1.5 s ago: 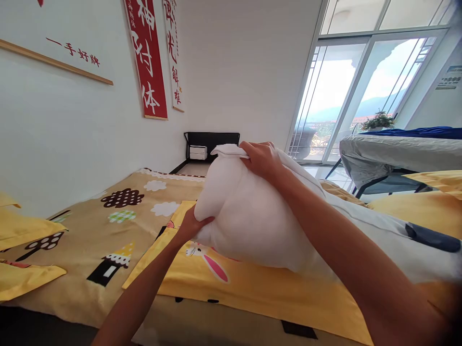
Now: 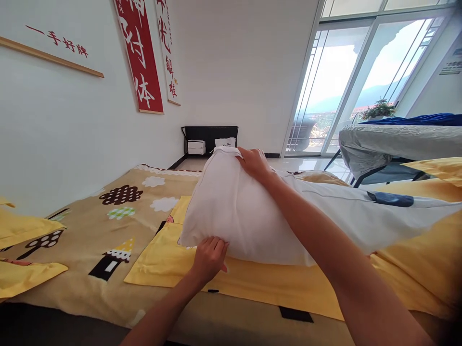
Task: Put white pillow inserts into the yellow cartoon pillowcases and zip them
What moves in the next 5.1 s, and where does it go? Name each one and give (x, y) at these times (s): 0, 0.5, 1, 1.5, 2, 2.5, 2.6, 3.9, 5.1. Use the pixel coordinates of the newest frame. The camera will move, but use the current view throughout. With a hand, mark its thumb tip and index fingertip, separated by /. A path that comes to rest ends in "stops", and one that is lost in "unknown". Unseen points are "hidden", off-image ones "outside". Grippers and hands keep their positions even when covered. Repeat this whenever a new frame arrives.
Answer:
white pillow insert: (278, 216) (284, 206) (291, 195) (295, 213) (289, 220) (297, 224) (301, 230) (319, 218) (259, 194)
left hand: (226, 242)/(222, 254) (152, 209)/(150, 202) (207, 199)/(209, 198) (231, 218)/(232, 224) (208, 223)/(210, 227) (227, 268)/(232, 271) (245, 287)/(231, 293) (250, 192)/(258, 194) (218, 183)/(209, 194)
right hand: (238, 156)/(237, 160) (262, 134)/(261, 145) (278, 112)/(285, 127) (223, 177)/(232, 180) (212, 198)/(221, 201) (251, 131)/(238, 147) (233, 147)/(227, 166) (285, 248)/(285, 225) (244, 161)/(239, 151)

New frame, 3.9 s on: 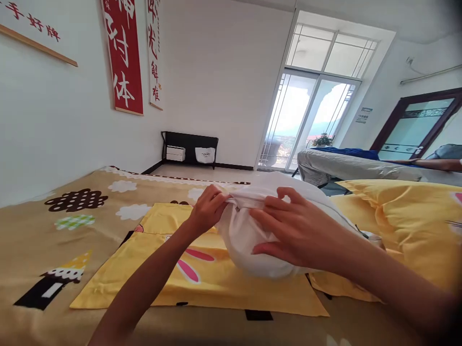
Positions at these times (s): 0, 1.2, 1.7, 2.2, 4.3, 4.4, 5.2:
white pillow insert: (278, 221) (233, 202) (235, 216) (243, 199) (251, 240) stops
yellow bunny pillowcase: (202, 264) (202, 264) (202, 264) (202, 264) hidden hidden (171, 260)
left hand: (225, 200)/(232, 201) (197, 190)/(187, 201) (182, 216)/(174, 229) (227, 235)/(210, 215) unknown
right hand: (252, 247)/(253, 228) (222, 172)/(218, 162) (188, 227)/(176, 201) (229, 177)/(229, 177) (186, 247)/(185, 243) (185, 249)/(183, 244) (179, 234)/(173, 228)

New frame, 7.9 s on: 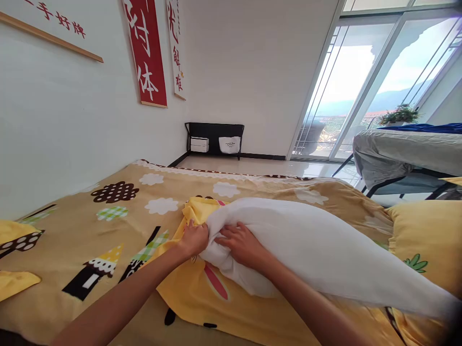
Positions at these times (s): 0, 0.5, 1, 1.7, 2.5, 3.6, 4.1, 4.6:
white pillow insert: (296, 248) (293, 228) (300, 242) (303, 259) (315, 259) (298, 231) (302, 241) (308, 255)
yellow bunny pillowcase: (206, 284) (220, 282) (220, 286) (199, 269) (193, 260) (235, 280) (238, 285) (227, 278)
left hand: (204, 233)/(206, 234) (211, 259)/(207, 257) (223, 251)/(217, 255) (215, 236)/(207, 241) (240, 204)/(239, 203) (224, 251)/(226, 249) (238, 267)/(230, 266) (234, 244)/(228, 250)
right hand: (229, 247)/(216, 244) (228, 219)/(219, 224) (224, 252)/(222, 258) (238, 245)/(231, 229) (231, 243)/(222, 234) (256, 239)/(233, 236) unknown

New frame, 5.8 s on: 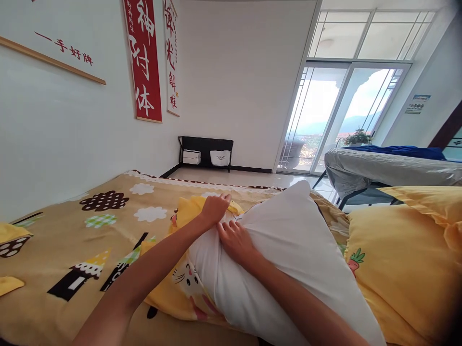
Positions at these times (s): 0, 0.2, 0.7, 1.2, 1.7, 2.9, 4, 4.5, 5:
white pillow insert: (278, 264) (275, 267) (264, 269) (264, 267) (264, 254) (265, 246) (259, 261) (245, 246) (231, 232)
yellow bunny pillowcase: (184, 269) (179, 265) (173, 261) (176, 254) (179, 269) (195, 266) (189, 269) (169, 266) (183, 259)
left hand: (221, 205)/(225, 203) (228, 210)/(233, 205) (223, 218)/(224, 217) (233, 212)/(236, 209) (196, 221)/(200, 216) (197, 212)/(196, 212) (186, 231)/(181, 242) (147, 226)/(142, 240) (166, 207)/(165, 214)
right hand: (223, 232)/(220, 232) (219, 232)/(219, 238) (244, 237)/(249, 228) (242, 222)/(238, 222) (205, 266)/(200, 245) (212, 254)/(206, 260) (278, 212)/(279, 219) unknown

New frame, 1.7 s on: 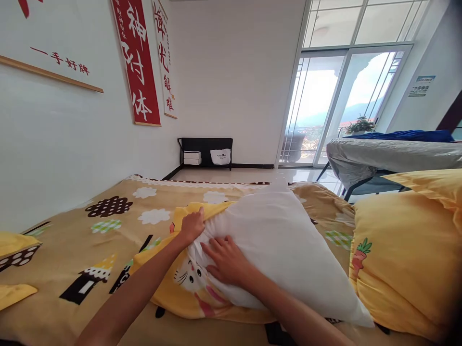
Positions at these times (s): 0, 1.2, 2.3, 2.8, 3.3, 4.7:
white pillow insert: (267, 250) (268, 241) (264, 257) (248, 243) (234, 229) (225, 246)
yellow bunny pillowcase: (184, 269) (200, 265) (194, 269) (174, 267) (187, 259) (163, 298)
left hand: (198, 221)/(202, 215) (199, 212)/(197, 211) (189, 232)/(184, 242) (151, 229)/(147, 243) (167, 209)/(168, 216) (135, 251)/(124, 260)
right hand: (209, 264)/(203, 245) (216, 252)/(210, 259) (279, 207)/(281, 213) unknown

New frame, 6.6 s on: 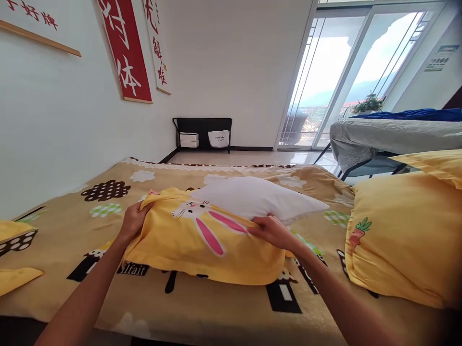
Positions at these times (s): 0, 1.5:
white pillow insert: (249, 199) (259, 224)
yellow bunny pillowcase: (202, 238) (201, 282)
left hand: (154, 206)/(153, 209) (238, 253)/(235, 254)
right hand: (246, 232)/(259, 238) (271, 279)/(272, 282)

